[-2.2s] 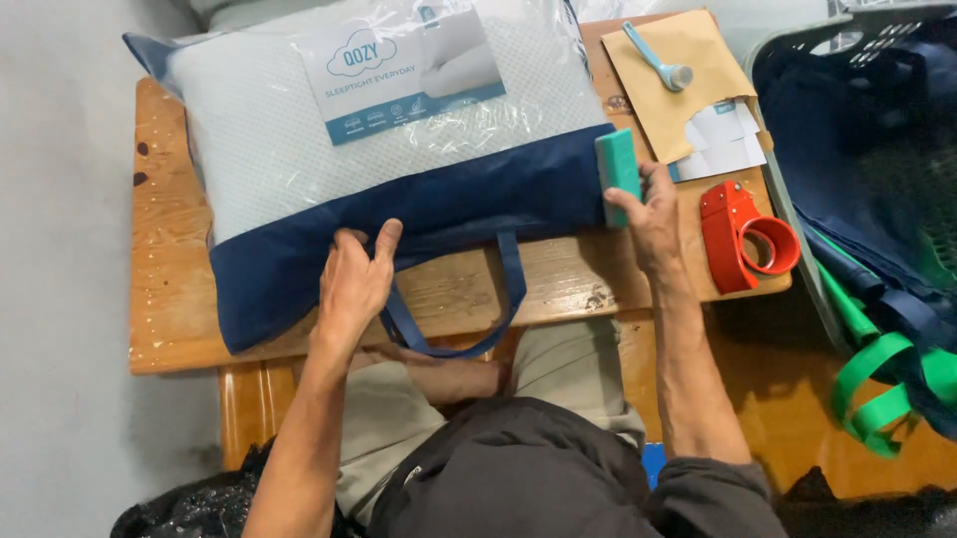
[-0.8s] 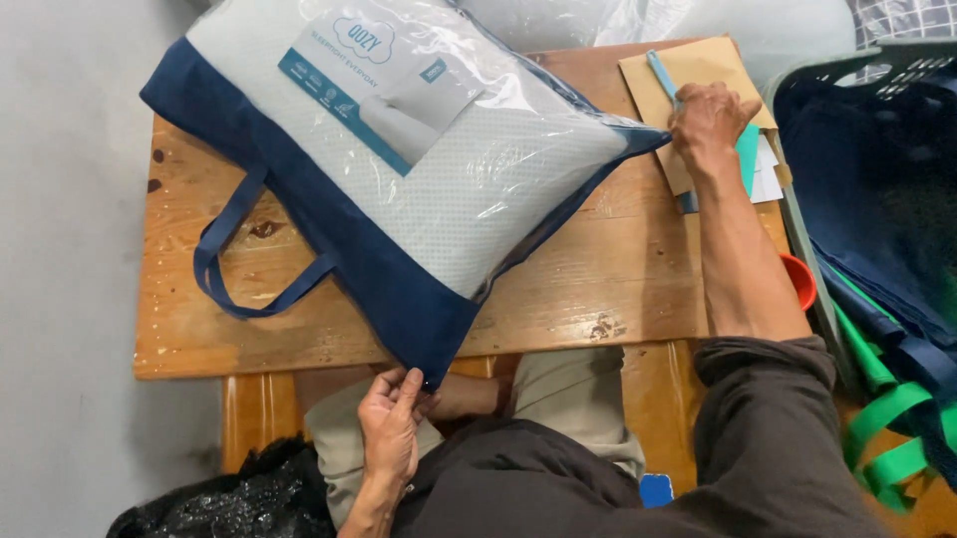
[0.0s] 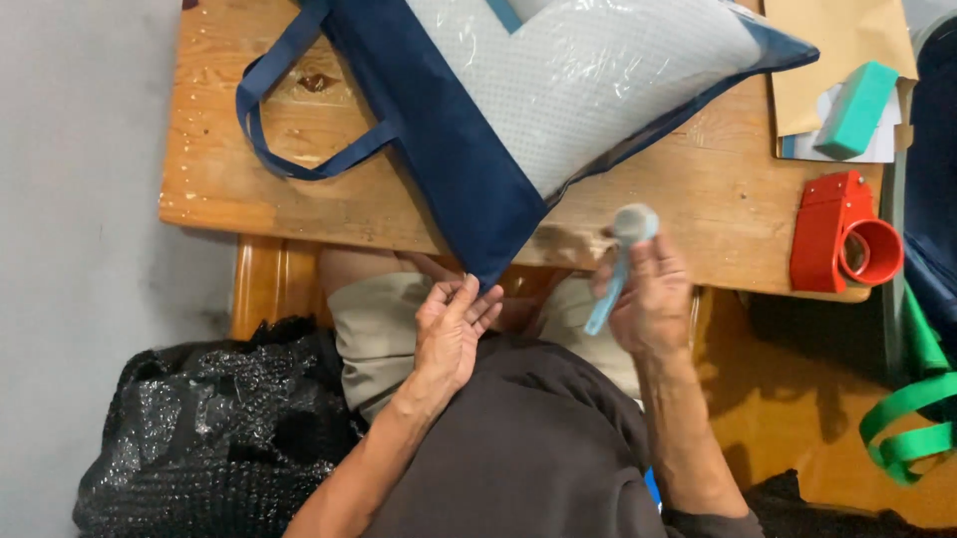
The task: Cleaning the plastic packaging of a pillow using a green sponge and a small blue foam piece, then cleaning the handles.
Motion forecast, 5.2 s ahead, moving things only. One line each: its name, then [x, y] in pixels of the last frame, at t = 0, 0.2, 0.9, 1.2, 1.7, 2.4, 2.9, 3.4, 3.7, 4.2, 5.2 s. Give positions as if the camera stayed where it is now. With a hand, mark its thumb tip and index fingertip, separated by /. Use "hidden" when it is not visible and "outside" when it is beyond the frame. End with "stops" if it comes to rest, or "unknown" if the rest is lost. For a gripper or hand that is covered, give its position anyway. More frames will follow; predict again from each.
small light blue brush: [622, 260] [524, 293] [551, 239] [639, 212] [571, 232] [449, 269] [545, 220] [517, 232] [505, 231] [527, 237] [559, 238]
left hand: [474, 278]/[468, 287] [474, 278]/[468, 288] [454, 280]/[451, 289] [373, 261]/[380, 272] [418, 270]/[418, 274] [423, 276]/[429, 265] [440, 256]/[454, 253] [447, 261]/[444, 272] [435, 280]/[410, 305] [440, 238]/[422, 255] [505, 293]/[475, 269]
right hand: [639, 242]/[633, 218] [511, 302]/[519, 258] [545, 243]/[547, 215] [640, 225]/[650, 199] [574, 248]/[582, 220] [453, 285]/[446, 257] [545, 237]/[550, 206] [522, 246]/[525, 210] [515, 245]/[525, 207] [535, 253]/[547, 218] [563, 256]/[579, 227]

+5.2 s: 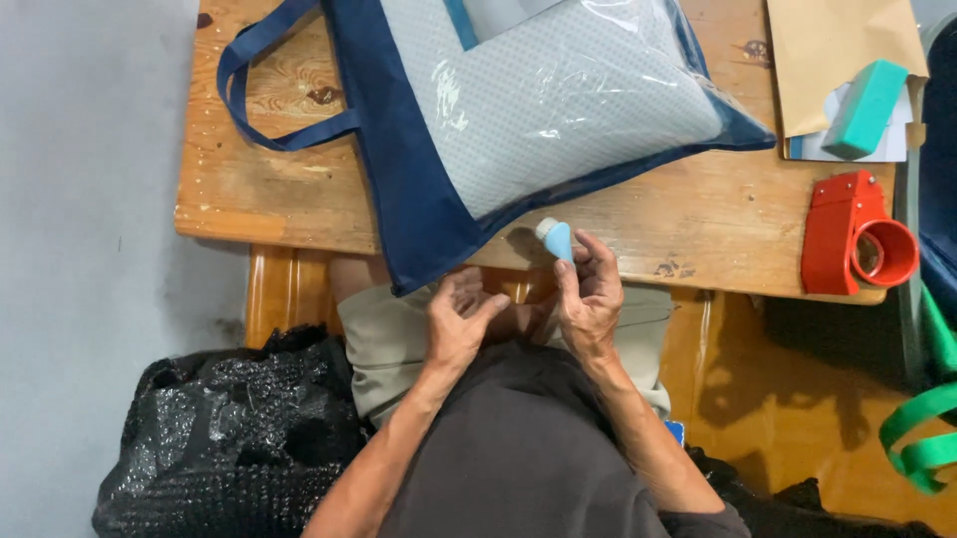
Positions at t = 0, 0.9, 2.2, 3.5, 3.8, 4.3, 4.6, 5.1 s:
pillow in clear and navy carry bag: [502, 52] [494, 51] [482, 55] [481, 58] [479, 52] [485, 51] [484, 54] [489, 46]
small light blue brush: [559, 244] [456, 267] [486, 247] [581, 224] [561, 234] [591, 236] [540, 241] [554, 243]
left hand: [509, 299]/[479, 275] [434, 270]/[439, 272] [443, 262]/[450, 291] [461, 249]/[468, 285] [497, 221]/[496, 251] [491, 239]/[507, 260] [476, 243]/[489, 262] [530, 219]/[543, 244]
right hand: [565, 261]/[582, 232] [467, 281]/[459, 261] [496, 263]/[488, 243] [582, 239]/[586, 215] [563, 250]/[570, 223] [592, 250]/[601, 227] [549, 260]/[545, 241] [550, 259]/[558, 236]

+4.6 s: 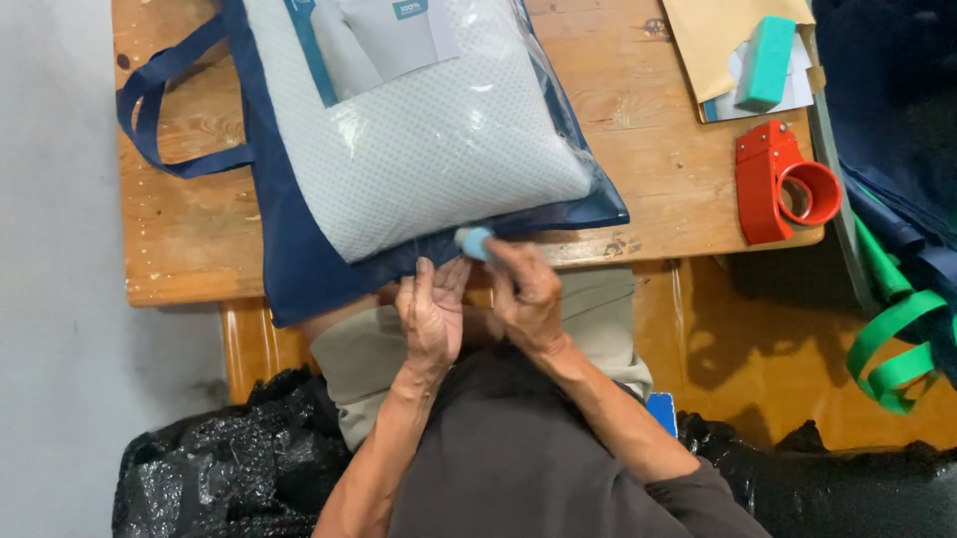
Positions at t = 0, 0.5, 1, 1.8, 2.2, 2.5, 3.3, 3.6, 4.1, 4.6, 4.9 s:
pillow in clear and navy carry bag: [386, 81] [388, 73] [384, 77] [385, 68] [385, 69] [387, 66] [366, 86] [404, 85] [425, 63] [459, 58] [466, 68]
small light blue brush: [481, 247] [493, 246] [503, 269] [626, 221] [579, 238] [664, 230] [642, 223] [784, 226] [566, 245] [481, 262] [533, 263]
left hand: [423, 260]/[439, 276] [468, 228]/[487, 248] [465, 242]/[489, 260] [518, 223]/[546, 242] [559, 223]/[577, 237] [554, 225]/[591, 233] [442, 302]/[456, 298] [104, 341]/[141, 339] [383, 145]/[300, 118] [338, 132]/[322, 131] [346, 264]/[379, 269]
right hand: [494, 263]/[485, 245] [493, 262]/[494, 239] [511, 283]/[505, 259] [620, 238]/[632, 216] [579, 255]/[586, 235] [656, 244]/[674, 223] [643, 243]/[669, 216] [789, 209]/[792, 202] [532, 255]/[560, 229] [454, 273]/[474, 252] [519, 269]/[529, 251]

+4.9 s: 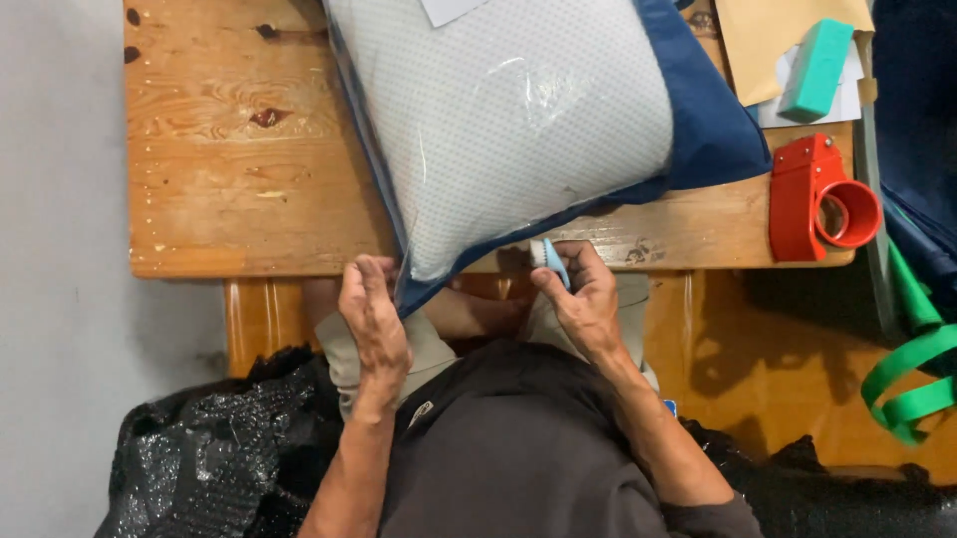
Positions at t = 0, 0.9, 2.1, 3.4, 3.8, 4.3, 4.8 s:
pillow in clear and navy carry bag: [501, 52] [496, 60] [490, 62] [491, 37] [483, 46] [473, 46] [487, 38]
small light blue brush: [552, 265] [424, 320] [477, 275] [495, 278] [491, 283] [488, 293] [545, 251]
left hand: [358, 253]/[392, 259] [399, 319]/[403, 326] [430, 304]/[427, 290] [467, 269]/[483, 264] [459, 294]/[482, 289] [441, 280]/[469, 285] [499, 240]/[524, 246]
right hand: [537, 270]/[548, 252] [427, 333]/[423, 302] [477, 289]/[479, 259] [500, 294]/[499, 264] [491, 298]/[494, 268] [489, 303]/[485, 276] [546, 265]/[553, 234]

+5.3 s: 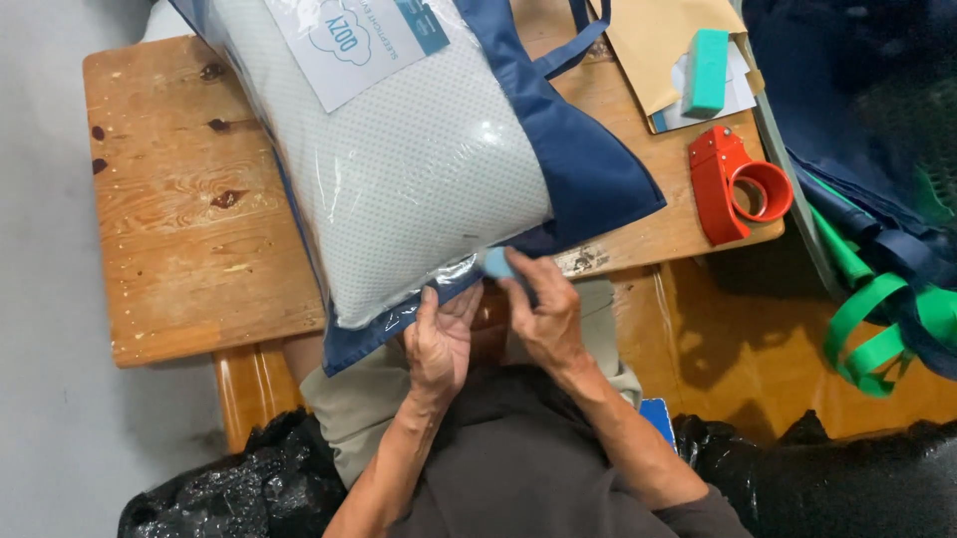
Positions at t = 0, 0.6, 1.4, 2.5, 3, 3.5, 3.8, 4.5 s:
small light blue brush: [501, 266] [554, 247] [557, 256] [546, 267] [558, 269] [612, 266] [656, 255] [634, 263]
left hand: [426, 284]/[462, 278] [459, 274]/[492, 271] [479, 259]/[515, 262] [515, 253]/[537, 244] [510, 264]/[545, 269] [566, 250]/[580, 238] [544, 253]/[587, 248] [542, 256]/[612, 266]
right hand: [502, 278]/[504, 252] [552, 259]/[559, 235] [557, 267]/[564, 235] [544, 279]/[550, 255] [553, 282]/[565, 255] [609, 279]/[626, 254] [651, 263]/[669, 242] [636, 275]/[646, 252]

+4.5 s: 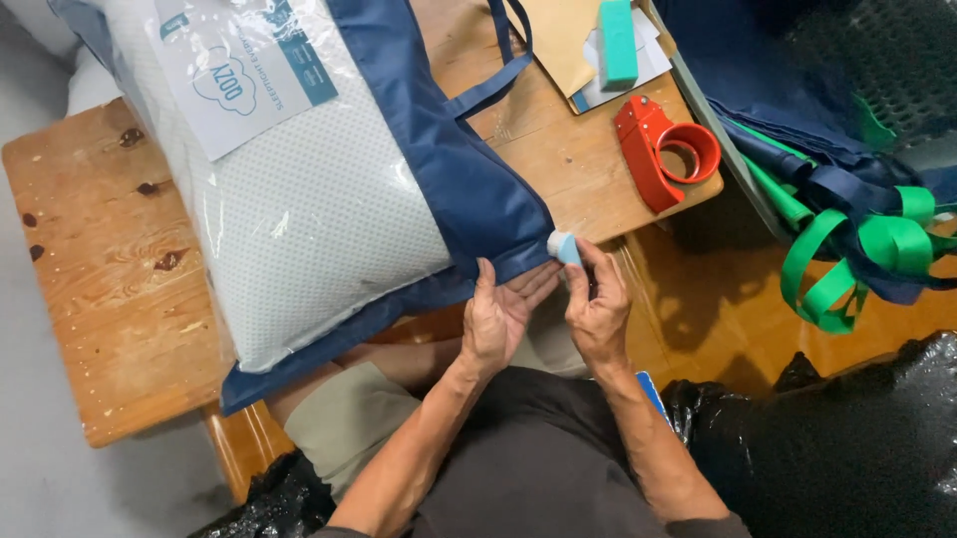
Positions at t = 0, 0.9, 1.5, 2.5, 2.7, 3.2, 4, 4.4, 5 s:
pillow in clear and navy carry bag: [269, 134] [275, 132] [264, 133] [254, 125] [281, 115] [269, 101] [285, 102] stops
small light blue brush: [568, 251] [489, 302] [492, 313] [506, 282] [486, 295] [453, 278] [462, 236] [471, 255] [477, 244]
left hand: [478, 261]/[551, 257] [308, 288]/[218, 244] [290, 289]/[215, 249] [218, 262]/[125, 242] [178, 236]/[95, 201] [236, 275]/[230, 286] [296, 236]/[280, 246] [305, 247]/[286, 253] [300, 257]/[290, 266]
right hand: [572, 262]/[577, 238] [485, 231]/[488, 242] [478, 252]/[486, 255] [478, 287]/[485, 278] [459, 308]/[468, 289] [462, 284]/[445, 269] [447, 249]/[449, 245] [458, 269]/[461, 268] [453, 250]/[473, 240]

